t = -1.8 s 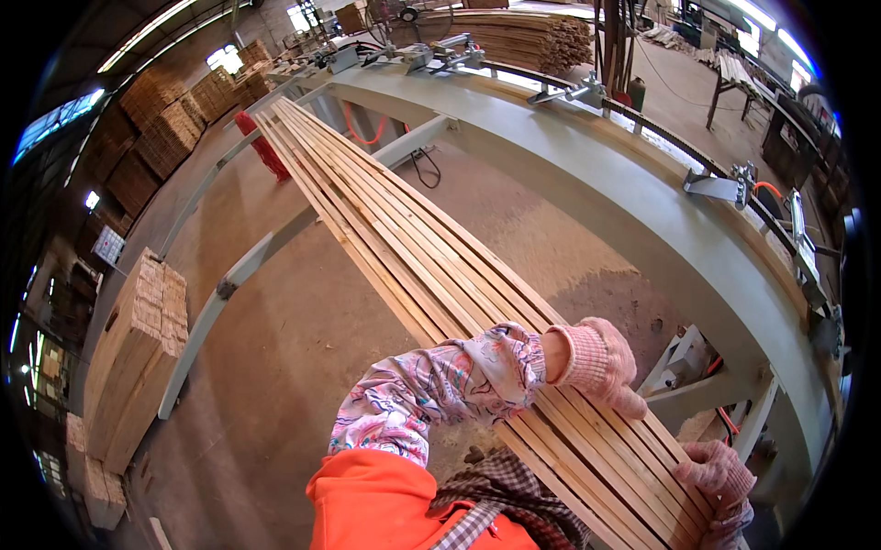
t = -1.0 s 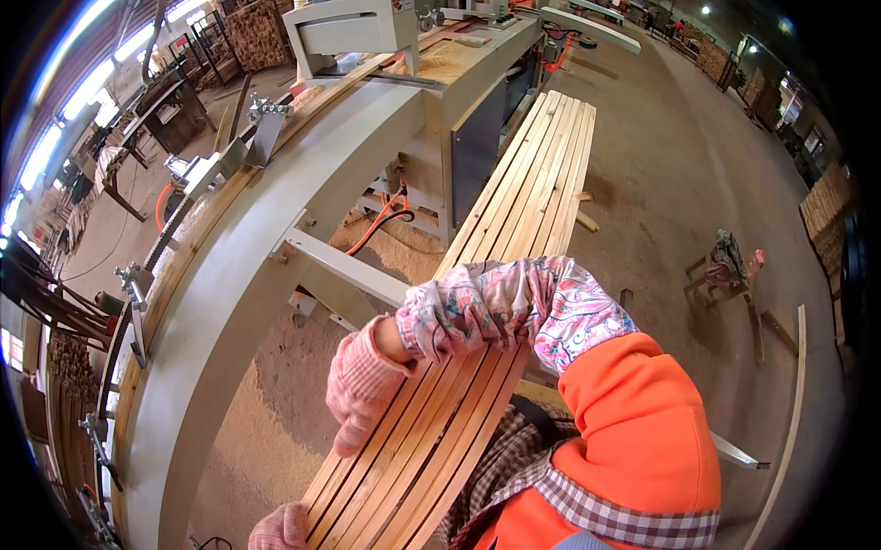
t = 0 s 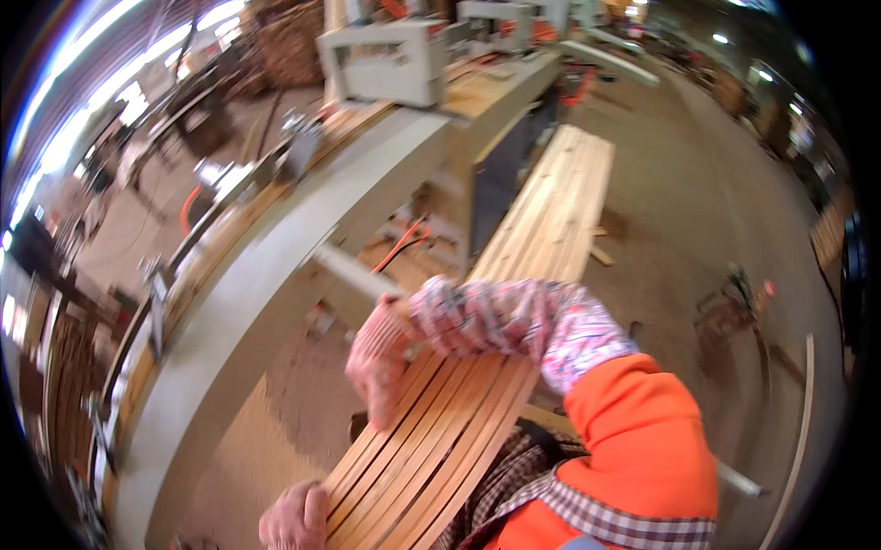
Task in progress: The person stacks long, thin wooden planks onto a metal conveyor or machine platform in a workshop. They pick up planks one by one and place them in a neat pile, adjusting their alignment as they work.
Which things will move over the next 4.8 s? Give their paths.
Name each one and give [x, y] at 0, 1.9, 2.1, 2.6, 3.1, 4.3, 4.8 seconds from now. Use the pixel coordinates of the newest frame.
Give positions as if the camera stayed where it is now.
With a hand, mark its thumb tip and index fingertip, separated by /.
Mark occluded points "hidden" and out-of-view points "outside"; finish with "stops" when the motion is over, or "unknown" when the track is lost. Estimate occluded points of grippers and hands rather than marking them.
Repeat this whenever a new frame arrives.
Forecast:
long thin wooden plank: hidden outside outside [330, 496] [326, 487] stops
left hand: [311, 505]/[312, 492] [287, 493]/[279, 511] [306, 501]/[298, 522] [303, 542]/[302, 533] [286, 543]/[281, 521] [301, 520]/[302, 514] [278, 496]/[277, 495]
right hand: [386, 430]/[389, 404] [346, 433]/[355, 420] [363, 434]/[377, 422] [344, 480]/[357, 463] [351, 484]/[353, 452] [335, 454]/[356, 431] [348, 443]/[352, 427]

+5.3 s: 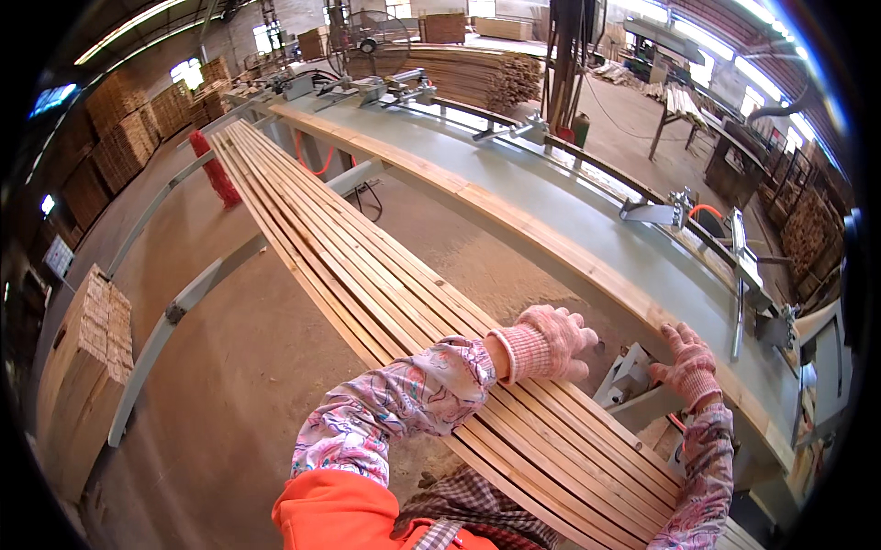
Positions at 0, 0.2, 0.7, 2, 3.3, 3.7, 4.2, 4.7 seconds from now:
long thin wooden plank: [585, 267] [569, 253] [546, 278] [561, 393] [629, 441] stops
long thin wooden plank: hidden hidden hidden hidden [744, 310] [744, 310] [744, 310] [681, 343]
left hand: [581, 369]/[585, 338] [579, 369]/[587, 331] [583, 368]/[592, 317] [538, 359]/[556, 361] [492, 335]/[524, 334] [497, 338]/[527, 335] [540, 348]/[512, 344] [537, 353]/[542, 353]
right hand: [655, 373]/[669, 327] [662, 355]/[673, 314] [644, 401]/[655, 362] [634, 433]/[622, 435] [629, 432]/[615, 428] [627, 432]/[615, 429] [627, 431]/[617, 430] [630, 377]/[643, 353]

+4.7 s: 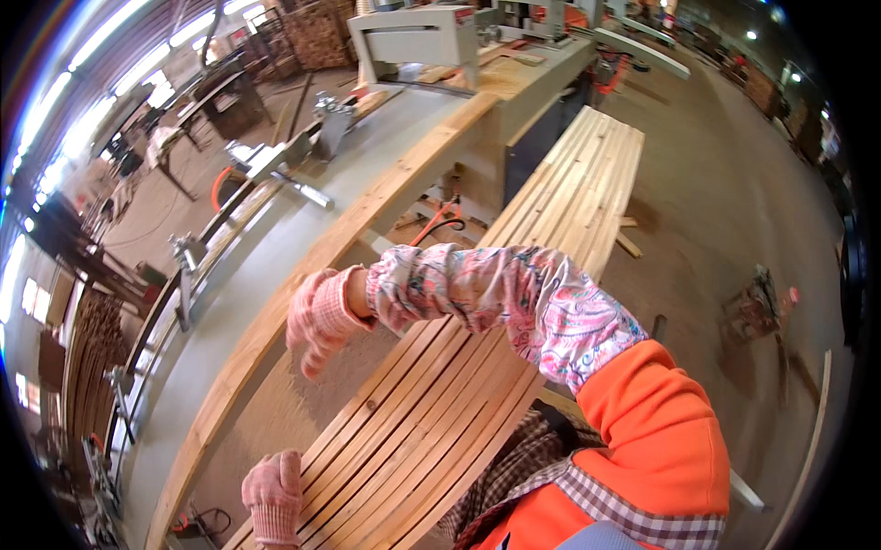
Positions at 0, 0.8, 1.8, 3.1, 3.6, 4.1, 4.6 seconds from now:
long thin wooden plank: [282, 313] [233, 443] [328, 427] [356, 394] stops
long thin wooden plank: hidden hidden hidden [265, 216] [265, 216] [265, 216] [303, 287]
left hand: [292, 465]/[292, 461] [304, 425]/[272, 406] [321, 446]/[322, 435] [288, 458]/[282, 443] [294, 454]/[289, 450] [293, 454]/[291, 456] [293, 449]/[293, 456]
right hand: [318, 371]/[305, 337] [350, 351]/[305, 320] [386, 373]/[392, 366] [357, 383]/[387, 364] [354, 385]/[390, 364] [356, 384]/[386, 361] [303, 348]/[277, 328]

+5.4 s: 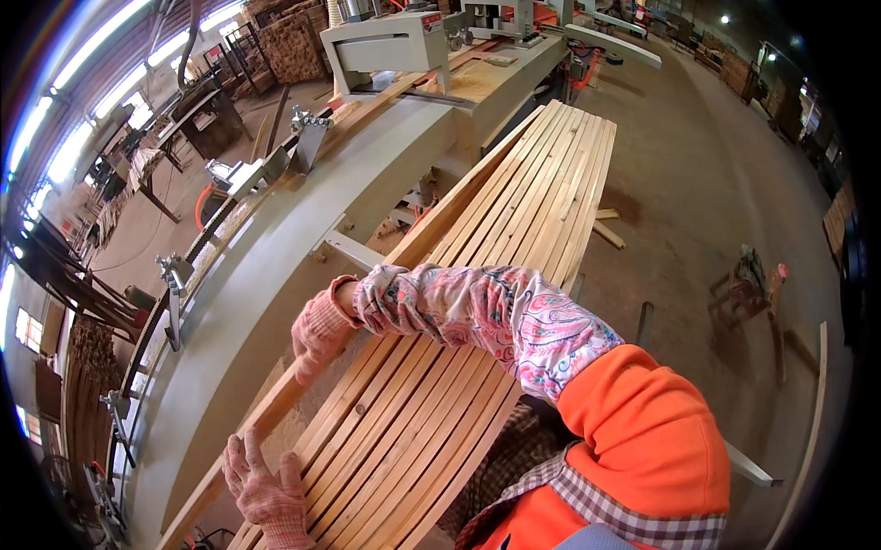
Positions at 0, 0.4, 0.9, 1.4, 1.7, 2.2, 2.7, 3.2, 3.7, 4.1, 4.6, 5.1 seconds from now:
long thin wooden plank: [300, 378] [327, 401] [339, 385] stops
long thin wooden plank: hidden hidden [256, 220] [256, 220] [256, 220] [256, 220] [256, 220] [256, 220] [302, 279] [286, 325] [307, 395] [324, 389]
left hand: [288, 459]/[247, 435] [285, 462]/[249, 442] [284, 463]/[266, 455] [282, 467]/[270, 459] [287, 470]/[281, 459] [280, 471]/[277, 463] [282, 475]/[283, 470] [282, 472]/[284, 470] [281, 464]/[288, 468] [276, 462]/[270, 451] [271, 460]/[237, 438] [271, 460]/[258, 455]
right hand: [310, 382]/[319, 364] [326, 399]/[342, 382] [344, 374]/[351, 363] [353, 370]/[357, 360] [354, 363]/[361, 357] [347, 368]/[350, 356] [344, 372]/[356, 360] [347, 375]/[369, 363] [300, 341]/[285, 319] [302, 324]/[281, 320] [322, 386]/[338, 370] [330, 379]/[345, 366]

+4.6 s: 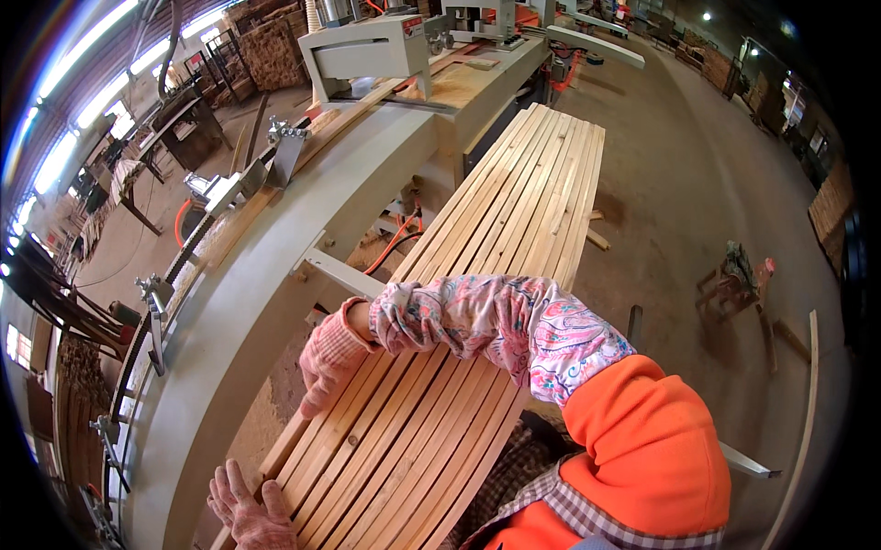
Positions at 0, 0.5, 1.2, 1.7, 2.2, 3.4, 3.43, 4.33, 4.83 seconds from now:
long thin wooden plank: [297, 423] [314, 415] [324, 400] [238, 547] [238, 547] [238, 547] [238, 547] [238, 547] hidden
long thin wooden plank: hidden [221, 257] [221, 257] [221, 257] [221, 257] [205, 453] [203, 449] [227, 507] [243, 509]
left hand: [265, 487]/[229, 467] [265, 488]/[252, 482] [268, 489]/[256, 477] [276, 490]/[263, 482] [262, 487]/[264, 488] [262, 464]/[268, 463] [262, 465]/[267, 463] [257, 457]/[223, 450] [271, 457]/[272, 475]
right hand: [312, 415]/[328, 395] [321, 407]/[335, 390] [339, 376]/[352, 362] [319, 380]/[337, 362] [330, 372]/[344, 356] [311, 335]/[272, 323] [307, 335]/[268, 323] [296, 402]/[303, 386] [305, 420]/[319, 400]

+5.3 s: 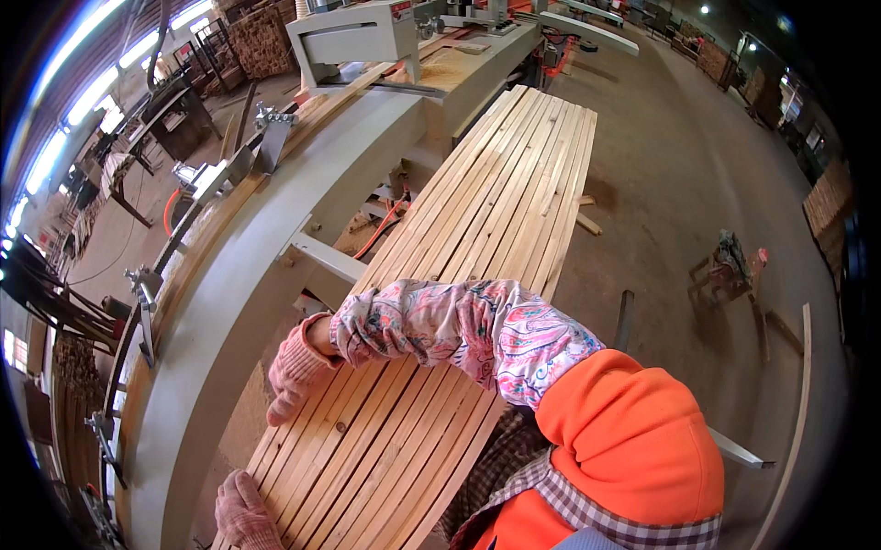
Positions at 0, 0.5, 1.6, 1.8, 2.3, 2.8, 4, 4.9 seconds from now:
long thin wooden plank: [271, 432] [280, 409] [292, 406] [292, 406] [292, 406] [292, 406] hidden hidden
long thin wooden plank: [204, 247] [204, 247] [204, 247] [204, 247] [231, 354] [215, 422] [254, 450] [265, 424]
left hand: [243, 480]/[239, 479] [239, 478]/[231, 471] [241, 476]/[237, 467] [239, 480]/[239, 475] [243, 476]/[248, 481] [246, 465]/[240, 462] [240, 482]/[232, 476] [239, 483]/[228, 467]
right hand: [275, 420]/[301, 396] [287, 394]/[310, 368] [297, 385]/[319, 360] [293, 388]/[316, 360] [247, 385]/[220, 353] [263, 391]/[251, 388] [261, 434]/[284, 407] [278, 408]/[296, 380]

